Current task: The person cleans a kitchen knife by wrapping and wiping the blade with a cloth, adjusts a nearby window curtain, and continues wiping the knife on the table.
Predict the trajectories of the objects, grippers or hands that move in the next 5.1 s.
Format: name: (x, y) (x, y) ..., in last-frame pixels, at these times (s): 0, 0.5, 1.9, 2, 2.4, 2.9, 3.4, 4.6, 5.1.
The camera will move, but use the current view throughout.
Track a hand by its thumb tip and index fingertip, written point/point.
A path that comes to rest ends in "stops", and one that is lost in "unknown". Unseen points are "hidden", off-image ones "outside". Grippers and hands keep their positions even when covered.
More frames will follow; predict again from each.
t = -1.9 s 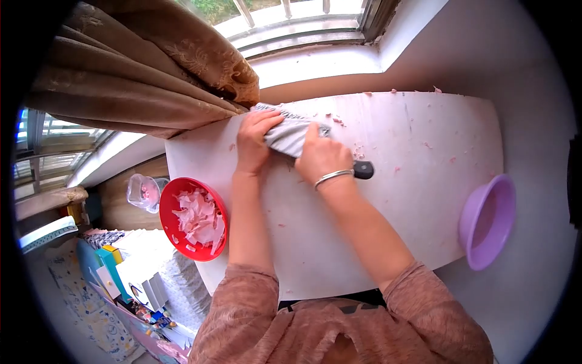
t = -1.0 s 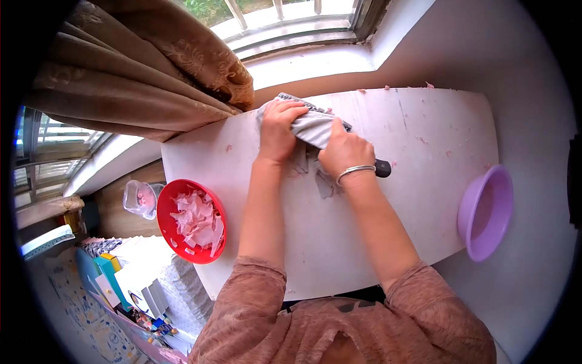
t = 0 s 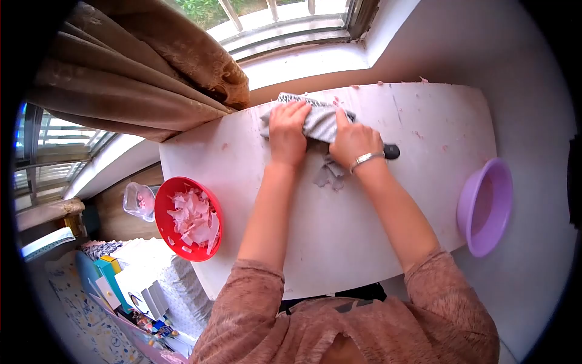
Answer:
grey cloth: (318, 122) (342, 116) (357, 148) (358, 149) (357, 148) (355, 147) (354, 148) (358, 139) (358, 148)
black-handled kitchen knife: (388, 151) (402, 160) (430, 182) (430, 182) (428, 183) (427, 182) (426, 182) (425, 179) (415, 211)
left hand: (299, 119)/(308, 107) (328, 109)/(340, 98) (361, 91)/(356, 87) (359, 87)/(355, 86) (355, 81)/(353, 85) (354, 85)/(352, 83) (347, 74)/(347, 77) (311, 129)/(310, 124) (335, 209)/(338, 206)
right hand: (344, 139)/(344, 112) (363, 135)/(369, 109) (408, 168)/(409, 138) (408, 170)/(409, 138) (408, 170)/(409, 138) (409, 168)/(408, 138) (409, 169)/(410, 137) (408, 169)/(411, 137) (383, 214)/(402, 179)

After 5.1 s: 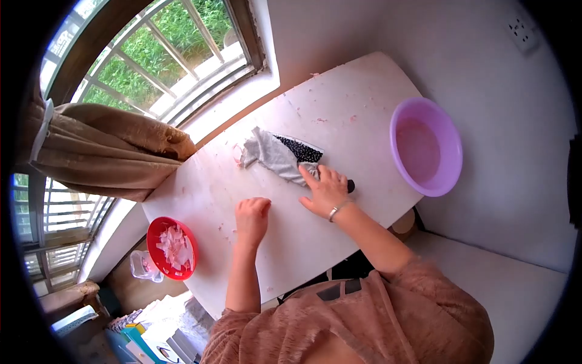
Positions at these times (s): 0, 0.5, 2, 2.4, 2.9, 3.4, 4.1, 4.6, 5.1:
grey cloth: (277, 157) (286, 156) (286, 156) (286, 156) (280, 156) (278, 200) (305, 200) (331, 226) (320, 235)
black-handled kitchen knife: (349, 186) (346, 180) (346, 180) (346, 180) (350, 180) (351, 181) (367, 164) (385, 169) (371, 185)
purple plastic basin: (426, 147) (426, 147) (222, 286) (215, 291) stops
left hand: (267, 206)/(268, 203) (273, 255)/(275, 250) (190, 317)/(188, 311) (202, 316)/(194, 311) (277, 242)/(274, 231) (282, 222)/(274, 204) (287, 215)/(282, 215) (301, 238)/(293, 236) (291, 249)/(287, 249)
right hand: (304, 196)/(306, 164) (412, 168)/(394, 172) (266, 292)/(267, 292) (251, 294)/(257, 295) (298, 189)/(307, 159) (319, 216)/(305, 200) (325, 181)/(330, 174) (341, 203)/(348, 195) (323, 210)/(329, 202)

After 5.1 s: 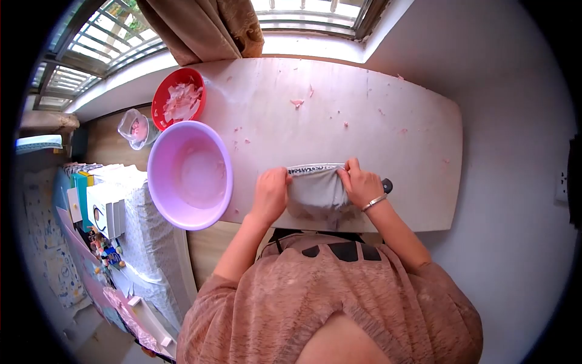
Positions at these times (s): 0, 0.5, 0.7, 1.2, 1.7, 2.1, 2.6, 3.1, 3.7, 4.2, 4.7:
grey cloth: (316, 193) (317, 189) (314, 184) (292, 143) (287, 128) (289, 137) (291, 130) (291, 127) (318, 126) (344, 145) (356, 150)
black-handled kitchen knife: (386, 186) (374, 177) (372, 176) (349, 133) (343, 123) (346, 139) (348, 135) (346, 135) (372, 144) (392, 175) (401, 179)
left hand: (288, 184)/(285, 181) (290, 187)/(293, 173) (306, 202)/(300, 178) (276, 156)/(269, 134) (268, 135)/(263, 119) (271, 142)/(266, 125) (272, 134)/(268, 117) (271, 127)/(270, 112) (298, 124)/(299, 106) (322, 144)/(326, 124) (334, 143)/(340, 124)
right hand: (340, 171)/(349, 169) (331, 174)/(337, 165) (330, 201)/(336, 167) (318, 144)/(308, 128) (311, 131)/(303, 115) (316, 142)/(305, 125) (319, 139)/(310, 119) (317, 137)/(310, 117) (341, 142)/(337, 118) (361, 167)/(361, 141) (370, 168)/(371, 145)

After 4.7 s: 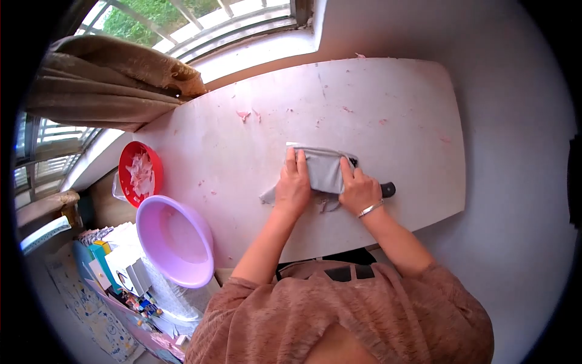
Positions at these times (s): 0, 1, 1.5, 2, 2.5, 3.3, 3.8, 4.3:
grey cloth: (323, 173) (361, 118) (367, 128) (374, 150) (388, 159) (386, 189) (409, 159) (417, 127)
black-handled kitchen knife: (387, 190) (417, 145) (421, 156) (426, 181) (434, 192) (435, 210) (450, 185) (458, 156)
left hand: (299, 169)/(298, 146) (341, 114)/(340, 92) (345, 121)/(348, 99) (353, 146)/(355, 122) (366, 156)/(372, 135) (364, 191)/(370, 169) (391, 151)/(398, 130) (402, 119)/(407, 100)
right hand: (349, 182)/(343, 155) (383, 132)/(380, 108) (386, 141)/(384, 119) (392, 169)/(392, 144) (403, 177)/(406, 153) (402, 206)/(405, 179) (420, 174)/(423, 149) (429, 142)/(430, 118)

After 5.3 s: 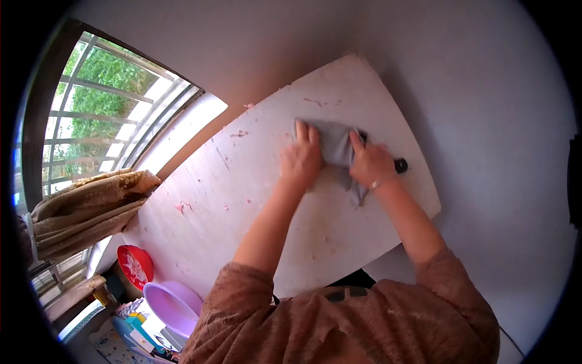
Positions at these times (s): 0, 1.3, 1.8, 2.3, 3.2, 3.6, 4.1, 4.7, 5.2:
grey cloth: (336, 147) (309, 166) (287, 150) (287, 150) (287, 149) (279, 150) (279, 157) stops
black-handled kitchen knife: (399, 166) (374, 187) (369, 160) (370, 159) (369, 159) (366, 163) (363, 167) stops
left hand: (311, 147)/(309, 130) (285, 166)/(283, 144) (251, 103)/(247, 95) (253, 107)/(252, 108) (242, 113)/(241, 121) (241, 112)/(238, 121) (206, 115)/(207, 124) (226, 121)/(229, 125) (117, 186)/(117, 181)
right hand: (358, 159)/(353, 130) (333, 178)/(328, 150) (329, 154)/(318, 128) (330, 153)/(318, 127) (327, 154)/(319, 126) (311, 157)/(304, 129) (262, 85)/(273, 91) stops

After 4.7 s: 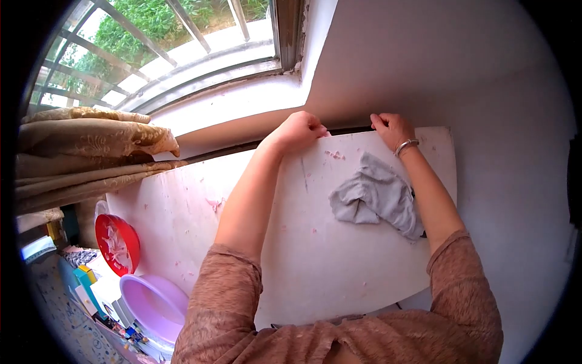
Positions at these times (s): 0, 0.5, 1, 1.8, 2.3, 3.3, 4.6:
left hand: (324, 131)/(320, 135) (141, 147)/(142, 139) (109, 242)/(109, 236) (101, 245)/(99, 240) (118, 233)/(119, 226) (111, 312)/(96, 301) (338, 263)/(354, 247)
right hand: (372, 116)/(377, 126) (369, 113)/(373, 121) (323, 137)/(320, 132) (323, 127)/(328, 133) (335, 165)/(336, 168) (97, 267)/(96, 265) (386, 222)/(410, 197)

